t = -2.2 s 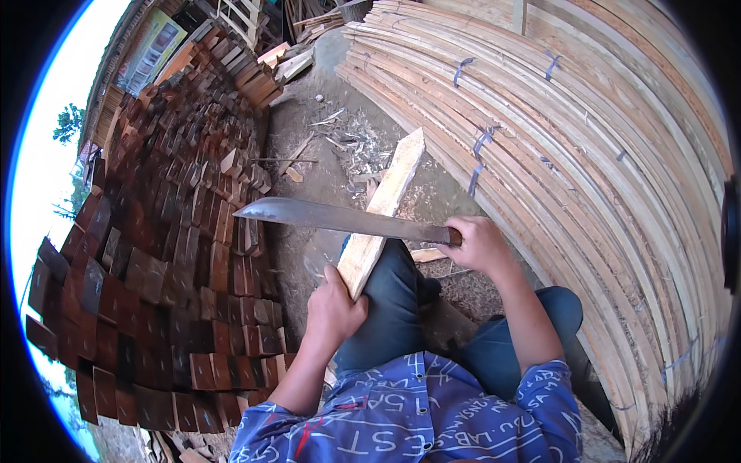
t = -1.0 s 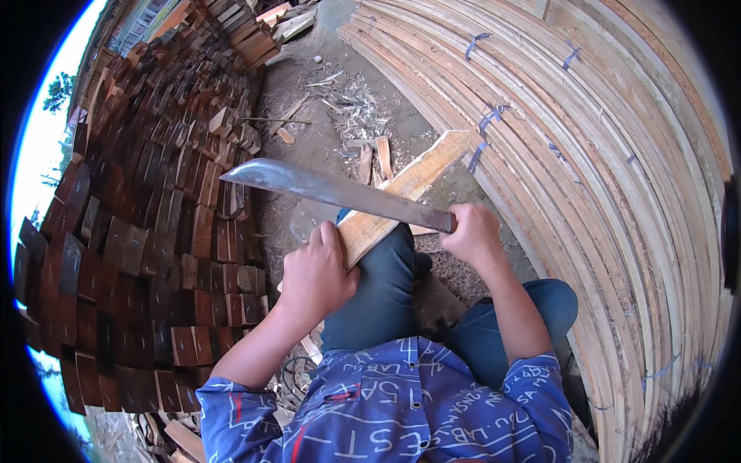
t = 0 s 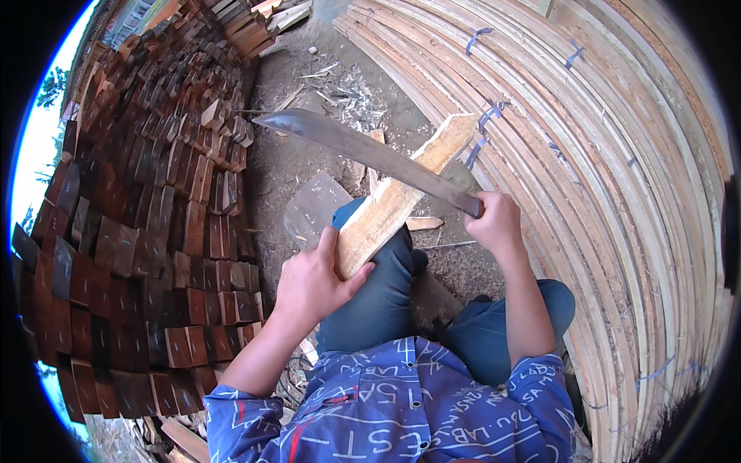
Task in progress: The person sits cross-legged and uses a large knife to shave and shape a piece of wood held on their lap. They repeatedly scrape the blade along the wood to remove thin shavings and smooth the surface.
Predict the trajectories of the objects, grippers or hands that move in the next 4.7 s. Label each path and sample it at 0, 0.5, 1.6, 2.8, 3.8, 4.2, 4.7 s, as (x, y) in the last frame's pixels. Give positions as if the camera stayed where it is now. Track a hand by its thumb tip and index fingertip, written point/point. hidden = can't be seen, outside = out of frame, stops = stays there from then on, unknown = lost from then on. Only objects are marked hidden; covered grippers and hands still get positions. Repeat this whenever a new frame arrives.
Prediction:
large knife with wooden handle: (380, 156) (382, 174) (391, 166) (511, 152) (443, 204) (399, 235) (391, 249)
pale pointed piece of wood: (398, 194) (393, 191) (409, 188) (371, 198) (403, 255) (392, 257) (398, 269)
left hand: (370, 267)/(331, 245) (363, 265)/(328, 245) (373, 259)/(342, 236) (356, 280)/(328, 249) (362, 297)/(359, 278) (354, 297)/(351, 280) (361, 305)/(353, 288)
right hand: (467, 215)/(472, 212) (472, 211)/(477, 210) (483, 209)/(486, 203) (505, 196)/(505, 206) (450, 251)/(454, 256) (416, 269)/(434, 270) (421, 284)/(442, 288)

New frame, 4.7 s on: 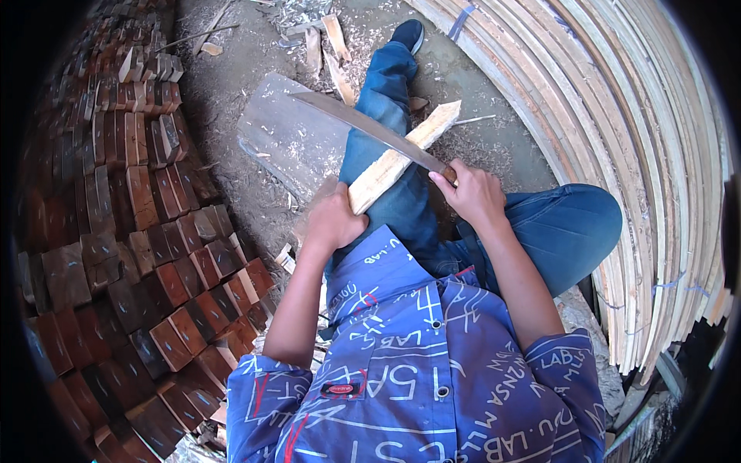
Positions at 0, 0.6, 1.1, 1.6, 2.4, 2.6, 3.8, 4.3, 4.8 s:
large knife with wooden handle: (384, 135) (379, 137) (456, 144) (483, 174) (449, 171) (437, 168) (344, 181) (347, 168) (462, 143)
pale pointed piece of wood: (396, 160) (394, 157) (339, 140) (411, 171) (352, 161) (383, 164) (398, 171) (394, 172) (399, 141)
left hand: (359, 214)/(343, 194) (353, 213)/(343, 192) (345, 174)/(358, 168) (439, 215)/(461, 177) (345, 225)/(340, 204) (357, 218)/(350, 199) (369, 222)/(366, 203) (374, 217)/(363, 208) (419, 169)/(437, 168)
right hand: (433, 174)/(457, 176) (427, 171)/(454, 173) (458, 189)/(467, 201) (460, 237)/(467, 230) (451, 225)/(454, 237) (444, 226)/(451, 237) (399, 214)/(424, 199) (398, 208)/(420, 206) (436, 203)/(453, 200)

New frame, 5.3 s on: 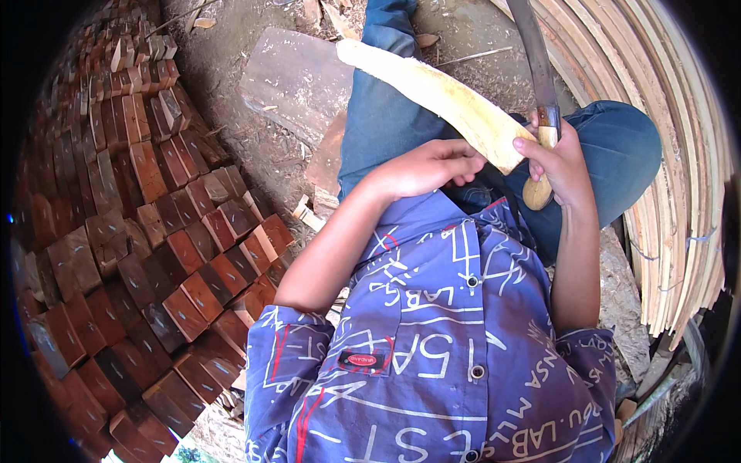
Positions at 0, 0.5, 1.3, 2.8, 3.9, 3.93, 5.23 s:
large knife with wooden handle: (540, 64) (558, 75) (405, 67) (369, 102) (382, 87) (390, 75) (405, 65)
pale pointed piece of wood: (442, 95) (463, 117) (399, 94) (392, 97) stops
left hand: (474, 164)/(479, 159) (379, 108)/(385, 76) (361, 132)/(357, 144) (360, 138)/(356, 158) (359, 133)/(356, 157) (360, 132)/(357, 156) (362, 128)/(361, 148)
right hand: (513, 140)/(528, 123) (542, 149)/(549, 127) (447, 113)/(464, 122) (418, 124)/(448, 111) (433, 114)/(461, 101) (443, 106)/(471, 96) (448, 101)/(475, 94)

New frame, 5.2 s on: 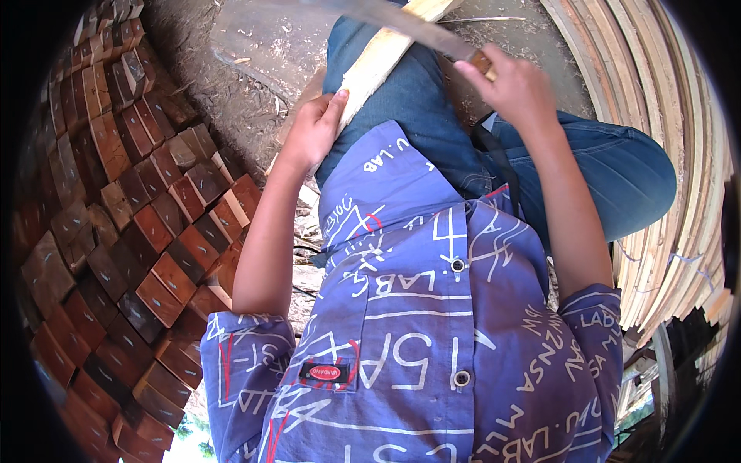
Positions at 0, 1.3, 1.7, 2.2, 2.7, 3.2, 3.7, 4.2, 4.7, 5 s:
large knife with wooden handle: (405, 23) (374, 37) (355, 50) (387, 38) (388, 30) (382, 47) (363, 33) (428, 19) (415, 19) (373, 34)
left hand: (345, 91)/(343, 112) (355, 87)/(343, 109) (352, 86)/(342, 110) (352, 88)/(342, 113) (351, 88)/(340, 110) (353, 85)/(343, 108) (361, 81)/(349, 103) (360, 78)/(347, 101) (358, 74)/(346, 100) (351, 72)/(347, 102)
right hand: (452, 71)/(483, 66) (433, 79)/(464, 71) (411, 88)/(443, 80) (451, 80)/(484, 76) (443, 72)/(477, 69) (439, 85)/(474, 78) (424, 76)/(458, 70) (464, 65)/(494, 70) (463, 67)/(495, 67) (434, 69)/(469, 65)

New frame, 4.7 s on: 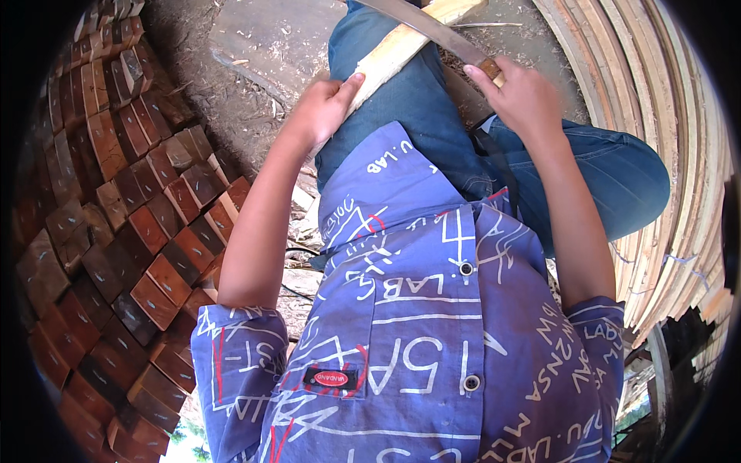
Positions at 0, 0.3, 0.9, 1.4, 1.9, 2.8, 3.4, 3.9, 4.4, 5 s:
large knife with wooden handle: (419, 21) (376, 35) (379, 39) (352, 58) (406, 16) (371, 29) (502, 23) (456, 14) (380, 32) (387, 36)
right hand: (464, 70)/(496, 71) (436, 71)/(470, 68) (440, 69)/(473, 65) (405, 89)/(444, 81) (444, 71)/(477, 75) (427, 82)/(459, 87) (506, 53)/(521, 73) (480, 51)/(504, 57) (446, 79)/(474, 79) (450, 76)/(475, 66)

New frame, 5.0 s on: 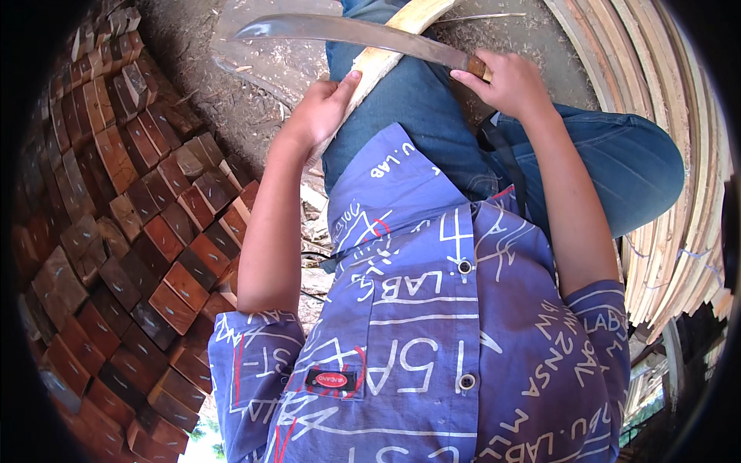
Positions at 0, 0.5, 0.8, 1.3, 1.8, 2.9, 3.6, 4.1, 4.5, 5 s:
large knife with wooden handle: (386, 37) (400, 22) (365, 31) (396, 18) (425, 12) (433, 15) (434, 18) (363, 20) (384, 18) (349, 44)
pale pointed piece of wood: (384, 52) (384, 50) (382, 53) (383, 50) (384, 48) (377, 51) (384, 50) (382, 49) (377, 67) (380, 63)
left hand: (356, 73)/(348, 100) (357, 70)/(349, 101) (357, 73)/(348, 103) (356, 73)/(350, 106) (357, 72)/(345, 103) (351, 76)/(346, 107) (360, 74)/(345, 105) (356, 78)/(342, 108) (348, 103)/(340, 128) (353, 90)/(344, 112)
right hand: (453, 75)/(478, 62) (450, 69)/(482, 70) (429, 74)/(462, 64) (439, 64)/(472, 63) (461, 47)/(493, 51) (461, 45)/(491, 48) (454, 56)/(473, 62) (441, 65)/(448, 54) (469, 61)/(471, 53) (445, 68)/(449, 61)

